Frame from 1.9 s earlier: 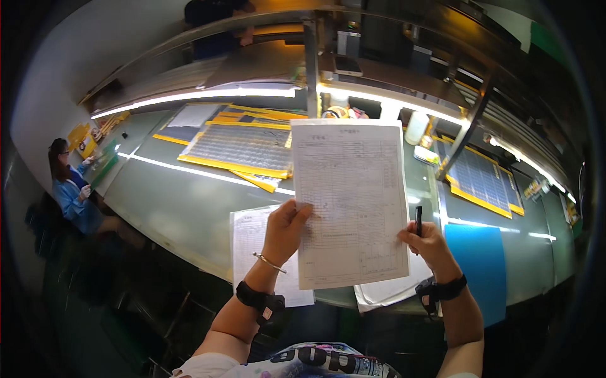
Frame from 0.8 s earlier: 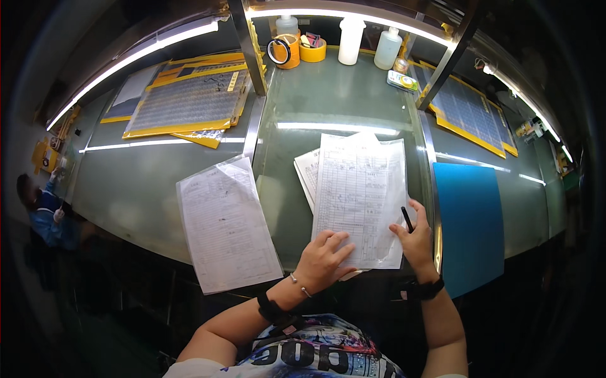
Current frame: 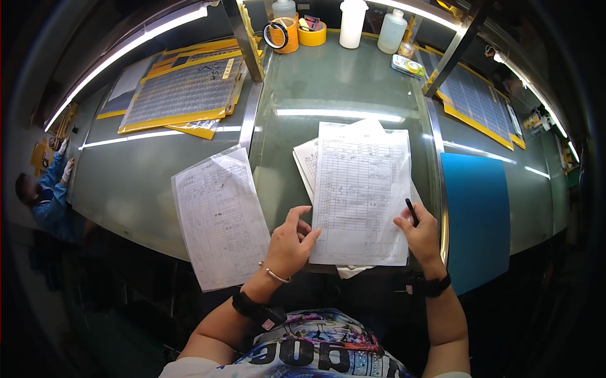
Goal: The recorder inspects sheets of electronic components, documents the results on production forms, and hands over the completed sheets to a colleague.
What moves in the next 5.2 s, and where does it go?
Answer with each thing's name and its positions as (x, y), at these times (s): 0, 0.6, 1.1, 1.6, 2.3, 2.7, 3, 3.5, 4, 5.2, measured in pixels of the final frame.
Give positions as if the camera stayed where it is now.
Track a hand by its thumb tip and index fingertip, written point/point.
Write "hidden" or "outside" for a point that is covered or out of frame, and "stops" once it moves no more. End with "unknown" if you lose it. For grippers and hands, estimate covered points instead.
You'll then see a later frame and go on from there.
production form in clear plastic sleeve: (362, 194) (359, 193) (360, 193) (361, 194) (362, 194) (363, 192) (362, 192) (362, 192) (352, 187) (348, 183)
black pen: (413, 214) (415, 209) (419, 215) (423, 238) (398, 257) (347, 268) (334, 264) (349, 267) (366, 269) (390, 210)
left hand: (317, 232)/(308, 211) (317, 232)/(311, 213) (316, 232)/(311, 214) (320, 232)/(314, 216) (332, 239)/(329, 221) (333, 241)/(334, 221) (320, 235)/(325, 217) (349, 243)/(351, 232) (340, 242)/(355, 229) (343, 255)/(339, 247)
right hand: (398, 221)/(406, 220) (399, 219)/(409, 217) (404, 216)/(406, 209) (408, 239)/(405, 227) (376, 264)/(389, 233) (344, 277)/(348, 242) (338, 276)/(330, 245) (336, 276)/(336, 255) (376, 273)/(370, 254) (370, 208)/(364, 205)

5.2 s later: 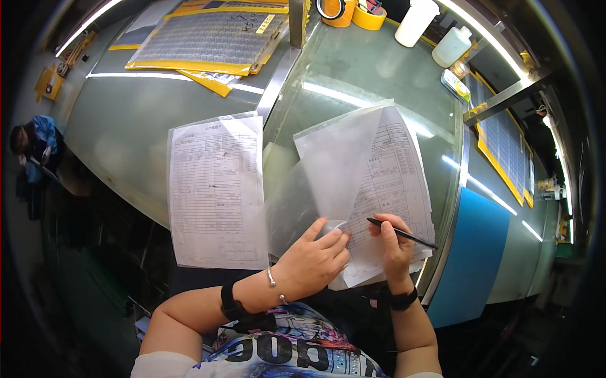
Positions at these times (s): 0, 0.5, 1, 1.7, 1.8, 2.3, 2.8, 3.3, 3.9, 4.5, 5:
black pen: (401, 233) (393, 251) (397, 242) (386, 242) stops
right hand: (383, 224)/(377, 219) (372, 237)/(370, 231) (374, 232)/(370, 227) (360, 232)/(364, 227) stops

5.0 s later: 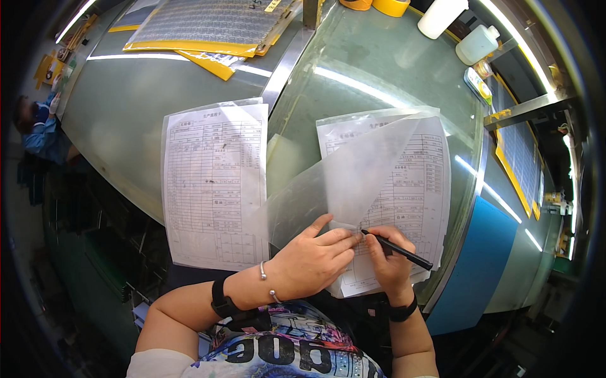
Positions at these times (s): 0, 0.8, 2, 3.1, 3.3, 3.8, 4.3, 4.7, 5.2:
production form in clear plastic sleeve: (385, 197) (383, 198) hidden (326, 190) (335, 201) (233, 186) (229, 195) (224, 191) (224, 191)
black pen: (397, 249) (405, 247) (408, 244) (413, 274) (400, 273) (447, 282) (490, 178) (465, 164) (459, 185)
right hand: (369, 237)/(373, 233) (380, 233)/(383, 227) (382, 232)/(384, 227) (406, 258)/(406, 239) (389, 260)/(395, 239) (440, 264)/(441, 246) (478, 176)/(478, 164) (454, 167)/(454, 155) (446, 185)/(447, 174)

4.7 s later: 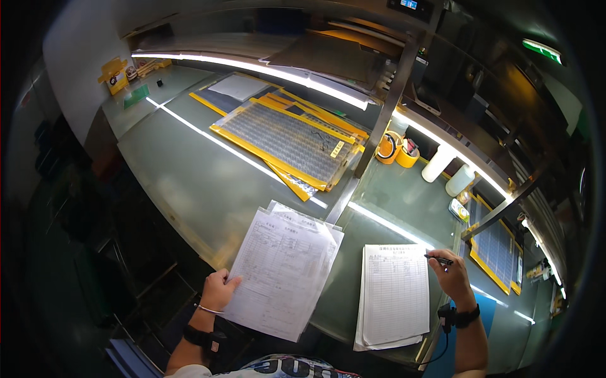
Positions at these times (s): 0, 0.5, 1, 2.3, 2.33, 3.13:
production form in clear plastic sleeve: (279, 274) (280, 274) (282, 270) (282, 270) (283, 269) (286, 262)
black pen: (439, 259) (436, 270) (464, 220) hidden hidden hidden
stack of white paper forms: (394, 295) (394, 295) (394, 295) (394, 295) (394, 295) (389, 275)
left hand: (239, 279)/(229, 284) (239, 280)/(231, 284) (242, 277)/(231, 282) (241, 278)/(228, 284) (240, 277)/(227, 283) (251, 268)/(238, 271)
right hand: (433, 261)/(433, 255) (428, 271)/(429, 265) (461, 223)/(460, 222) (419, 197)/(422, 195) (420, 211)/(424, 211) (421, 265)/(418, 260)

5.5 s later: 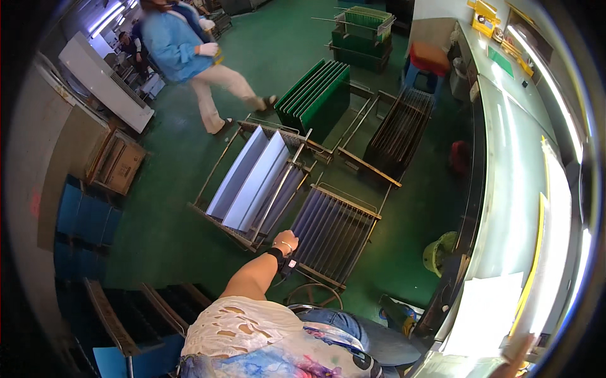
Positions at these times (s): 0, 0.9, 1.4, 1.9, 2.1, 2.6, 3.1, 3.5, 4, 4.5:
lavender copper-edged panel: (259, 181) (266, 177) (259, 176) (254, 134) (310, 106) (491, 230) outside outside outside outside
lavender copper-edged panel: hidden hidden hidden hidden hidden (483, 349) (483, 349) (496, 300) (493, 275) (490, 266)
transparent film with circuit pattern: hidden hidden hidden hidden hidden (483, 349) (483, 349) (496, 300) (493, 275) (490, 266)
left hand: (298, 238)/(292, 238) (247, 187)/(244, 189) (239, 183)/(238, 186) (220, 144)/(218, 148) (239, 122)/(235, 128) (440, 170)/(427, 172) outside (463, 306)/(482, 291) (453, 283)/(475, 268) (458, 271)/(448, 272)

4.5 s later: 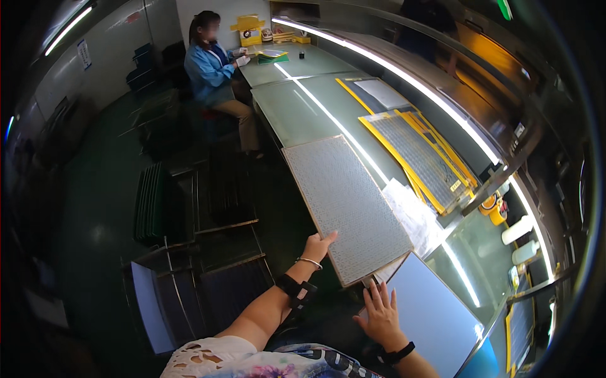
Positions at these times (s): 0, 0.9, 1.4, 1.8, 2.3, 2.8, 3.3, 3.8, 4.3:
lavender copper-edged panel: (346, 208) (342, 206) (350, 187) (367, 204) (347, 207) (349, 202) (349, 204) (336, 203) (339, 196)
transparent film with circuit pattern: (346, 208) (345, 206) (355, 187) (369, 203) (347, 208) (344, 203) (346, 201) (469, 120) (447, 314)
left hand: (335, 233)/(332, 239) (291, 216)/(318, 224) (297, 199)/(333, 206) (335, 216)/(351, 219) (311, 223)/(334, 224) (307, 221)/(340, 225) (309, 220)/(338, 225) (312, 223)/(306, 221) (375, 240)/(378, 251)
right hand: (356, 319)/(364, 292) (337, 270)/(340, 268) (370, 240)/(366, 223) (417, 245)/(415, 239) (328, 285)/(336, 268) (328, 284)/(338, 267) (349, 262)/(350, 260) (532, 190)/(531, 186) (455, 371)/(455, 367)

